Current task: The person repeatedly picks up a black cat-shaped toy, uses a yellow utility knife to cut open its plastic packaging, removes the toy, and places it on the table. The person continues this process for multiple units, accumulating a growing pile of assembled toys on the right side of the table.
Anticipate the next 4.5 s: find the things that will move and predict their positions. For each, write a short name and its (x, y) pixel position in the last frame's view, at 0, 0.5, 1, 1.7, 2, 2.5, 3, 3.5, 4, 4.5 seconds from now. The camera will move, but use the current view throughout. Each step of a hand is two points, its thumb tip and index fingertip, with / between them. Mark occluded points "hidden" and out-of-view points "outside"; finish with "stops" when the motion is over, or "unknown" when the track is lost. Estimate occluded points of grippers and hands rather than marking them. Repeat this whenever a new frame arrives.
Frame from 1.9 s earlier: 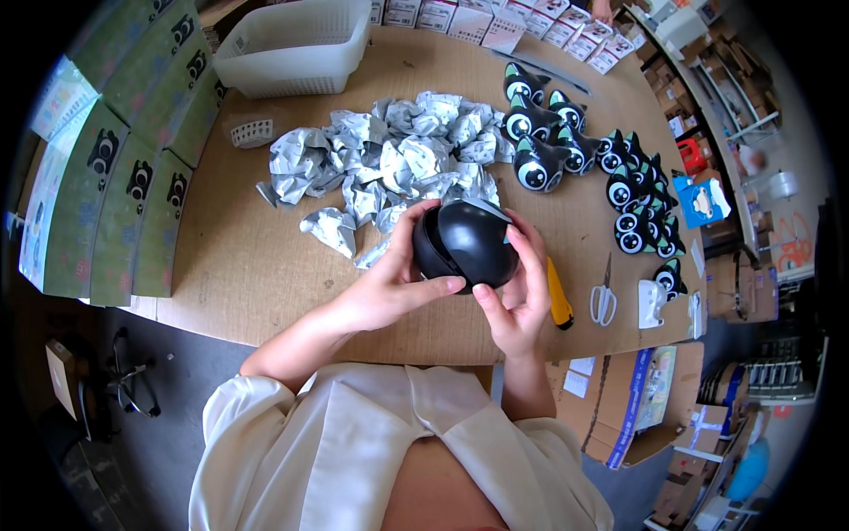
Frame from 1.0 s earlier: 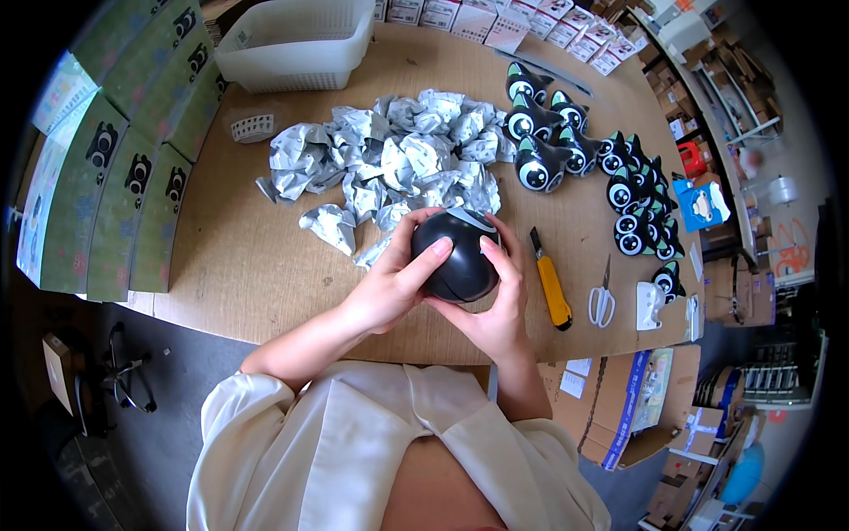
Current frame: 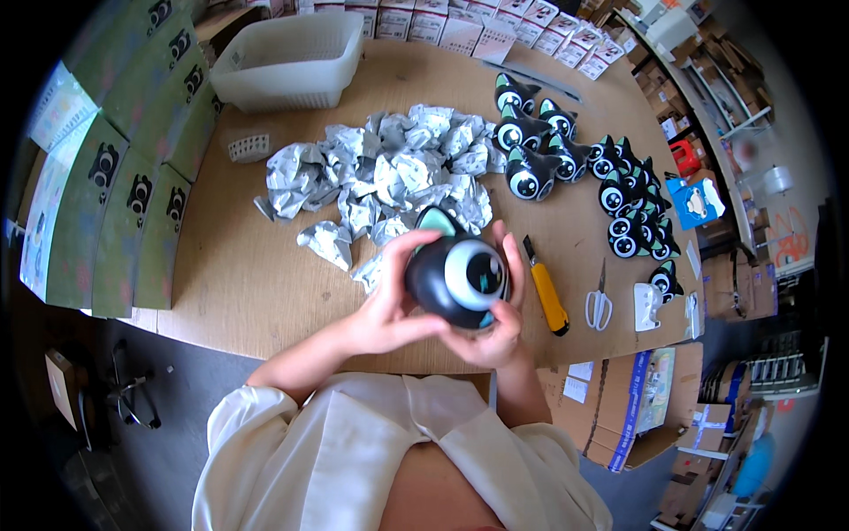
black cat-head toy: (456, 275) (446, 299) (543, 273) (621, 273) (620, 274) (620, 274) (625, 272) (643, 264) stops
white tape dispenser: (646, 307) (646, 307) (646, 307) (646, 307) (646, 306) (669, 331) stops
left hand: (450, 330)/(424, 224) (443, 369)/(440, 239) (488, 317)/(478, 216) (478, 266)/(478, 222) (477, 264)/(473, 222) (477, 268)/(478, 228) (488, 269)/(490, 231) (486, 266)/(488, 235) (451, 254)/(455, 220) (434, 317)/(463, 276)
right hand: (433, 321)/(492, 298) (451, 357)/(512, 266) (545, 302)/(600, 268) (616, 282)/(651, 277) (638, 311)/(663, 310) (659, 335)/(671, 346) (612, 283)/(650, 276) (632, 280)/(659, 265) (658, 266)/(672, 283) (574, 205)/(597, 166)

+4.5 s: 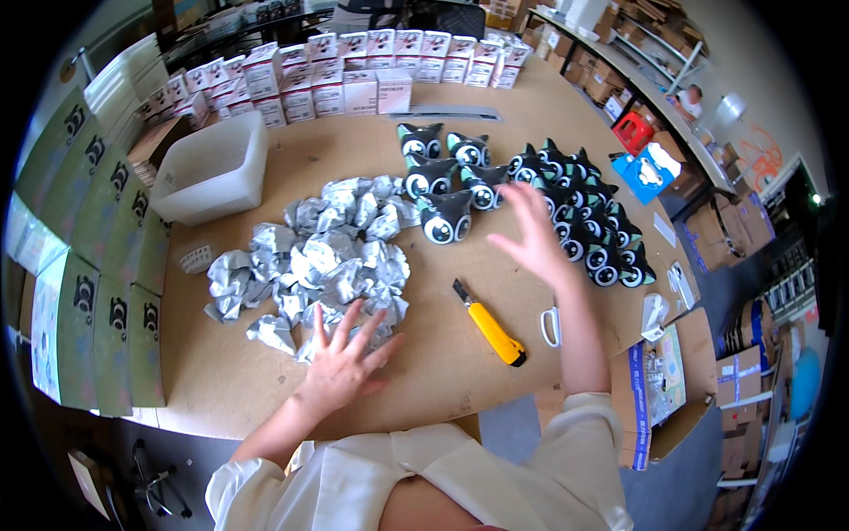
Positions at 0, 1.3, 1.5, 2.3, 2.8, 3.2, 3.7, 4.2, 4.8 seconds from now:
black cat-head toy: (446, 218) (372, 348) (335, 349) (330, 350) (327, 357) (349, 359) (359, 358) stops
yellow utility knife: (491, 325) (491, 325) (482, 322) (429, 362) (501, 309) (478, 322) (483, 330) stops
left hand: (383, 381)/(397, 339) (365, 369)/(354, 317) (333, 365)/(320, 323) (337, 375)/(315, 324) (322, 374)/(312, 331) (357, 394)/(324, 324) (380, 385)/(347, 353) (378, 390)/(348, 374) (377, 391)/(339, 360)
right hand: (496, 236)/(506, 189) (364, 386)/(403, 329) (452, 338)/(470, 308) (448, 378)/(430, 365) (501, 337)/(509, 313) (454, 338)/(463, 310) (393, 351)/(384, 317) (403, 350)/(391, 324) (408, 335)/(407, 330)

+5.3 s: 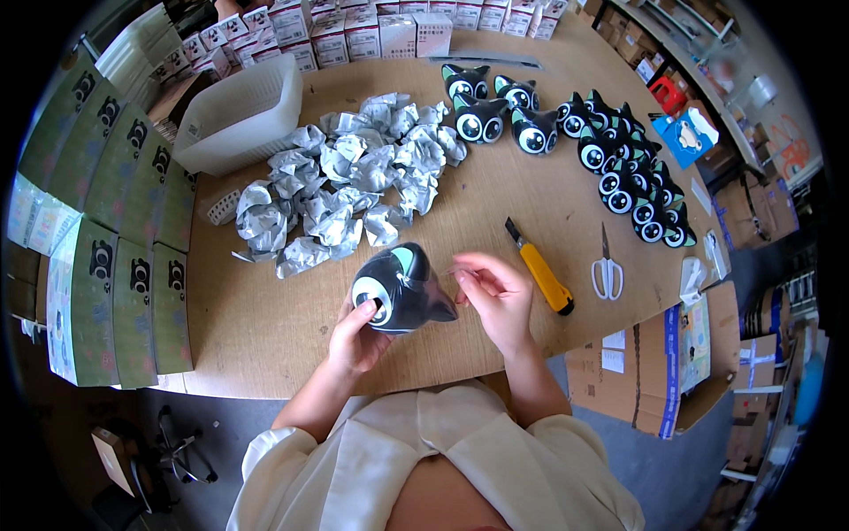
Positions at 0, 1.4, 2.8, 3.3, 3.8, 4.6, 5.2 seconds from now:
black cat-head toy: (399, 289) (396, 279) (410, 281) (418, 282) (436, 286) (460, 270) (480, 275)
clear plastic wrapper with label: (402, 287) (410, 266) (428, 277) (441, 279) (492, 296) (685, 348) hidden
left hand: (368, 303)/(390, 269) (354, 298)/(390, 257) (429, 325)/(390, 248) (417, 316)/(404, 252) (406, 305)/(445, 283) (430, 253)/(472, 253) (455, 254)/(486, 253)
right hand: (463, 274)/(457, 261) (494, 270)/(479, 268) (444, 303)/(445, 265) (447, 307)/(444, 302) (505, 307)/(500, 304) (687, 350)/(690, 346) (663, 296)/(680, 283)

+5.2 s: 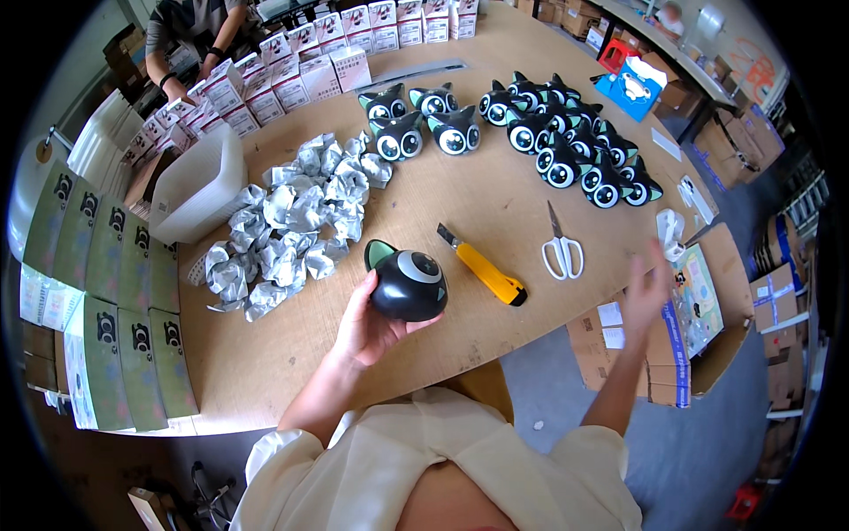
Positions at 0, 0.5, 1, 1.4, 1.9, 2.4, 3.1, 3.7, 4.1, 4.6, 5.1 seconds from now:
black cat-head toy: (407, 284) (365, 311) (353, 326) (323, 310) (335, 314) (317, 309) (308, 303) (315, 308) (325, 306) (327, 308) (330, 312)
black cat-face half shell: hidden hidden (368, 325) (404, 270) (425, 269) (425, 269) (425, 269) (425, 269) (412, 267) (353, 300) (359, 303)
silver foil pouch: hidden hidden hidden (337, 301) (341, 308) (328, 264) (343, 249) stops
small paper card: hidden hidden hidden (322, 315) (322, 320) (308, 309) (299, 304) (312, 303) (326, 298) hidden hidden
left hand: (372, 271)/(415, 263) (379, 340)/(336, 256) (367, 354)/(342, 297) (291, 307)/(322, 272) (300, 293)/(341, 274) (287, 299)/(321, 277) (289, 306)/(299, 272) (284, 308)/(310, 271) (315, 319)/(308, 270) (338, 338)/(295, 277) (345, 346)/(298, 282)
right hand: (633, 261)/(651, 242) (375, 347)/(372, 283) (351, 357)/(351, 298) (389, 286)/(399, 239) (370, 313)/(362, 251) (335, 275)/(323, 231) (309, 317)/(298, 295) (387, 283)/(384, 240) (390, 302)/(405, 241) (343, 344)/(351, 268) (347, 352)/(354, 273)

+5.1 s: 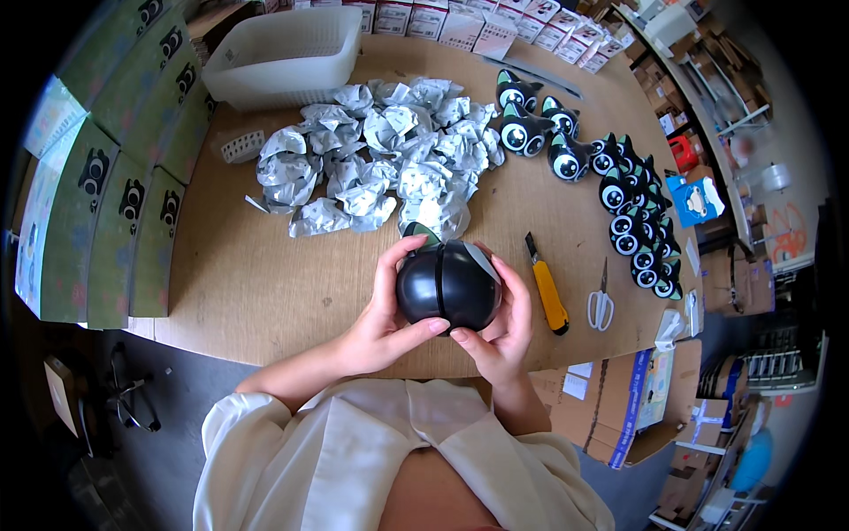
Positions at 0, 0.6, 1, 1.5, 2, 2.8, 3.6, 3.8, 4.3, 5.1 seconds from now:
black cat-head toy: (446, 284) (441, 296) (436, 285) (440, 284) (454, 282) (459, 306) (664, 317) (657, 313) (664, 309) (664, 309)
black cat-head toy: (569, 158) (569, 158) (569, 158) (569, 158) (569, 158) (569, 158) (569, 158) (569, 158) (569, 158) (448, 291)
left hand: (444, 325)/(419, 234) (438, 334)/(416, 245) (430, 291)/(422, 238) (422, 273)/(424, 242) (451, 343)/(440, 239) (441, 361)/(395, 247) (425, 277)/(416, 231) (433, 277)/(426, 232) (423, 262)/(424, 231) (463, 336)/(442, 248)
right hand: (447, 334)/(495, 257) (436, 348)/(482, 268) (420, 334)/(481, 246) (424, 325)/(469, 252) (435, 328)/(457, 317) (451, 375)/(499, 264) (647, 312)/(677, 332) (644, 310)/(674, 326) (593, 222)/(631, 201) (458, 309)/(475, 269)

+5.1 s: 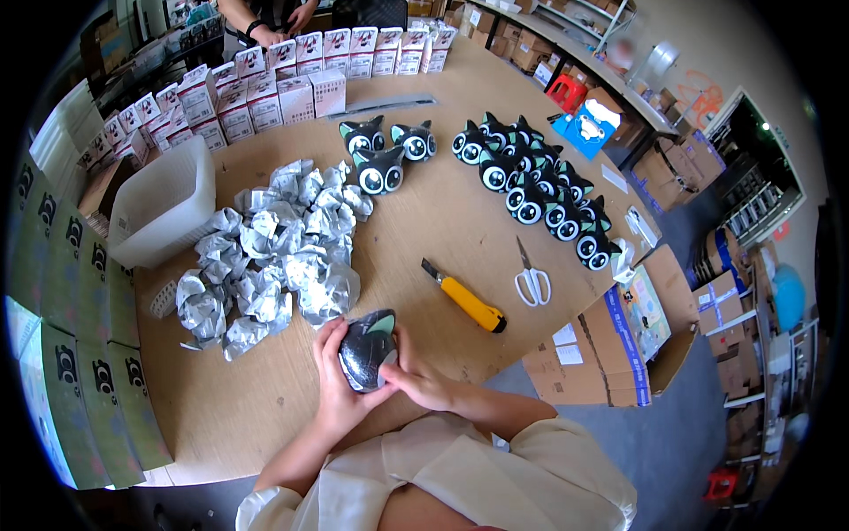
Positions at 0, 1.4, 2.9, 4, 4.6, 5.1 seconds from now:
black cat-head toy: (367, 350) (308, 364) (350, 360) (351, 362) (355, 353) (347, 350)
yellow utility knife: (466, 299) (469, 279) (454, 303) stops
left hand: (395, 383)/(330, 323) (326, 396)/(283, 330) (375, 390)/(329, 337) (375, 396)/(326, 335) (348, 390)/(328, 314) (381, 383)/(321, 315)
right hand: (378, 362)/(382, 319) (461, 305)/(467, 280) (394, 333)/(385, 324) (398, 348)/(401, 344) (387, 365)/(389, 323) (388, 354)/(379, 322)

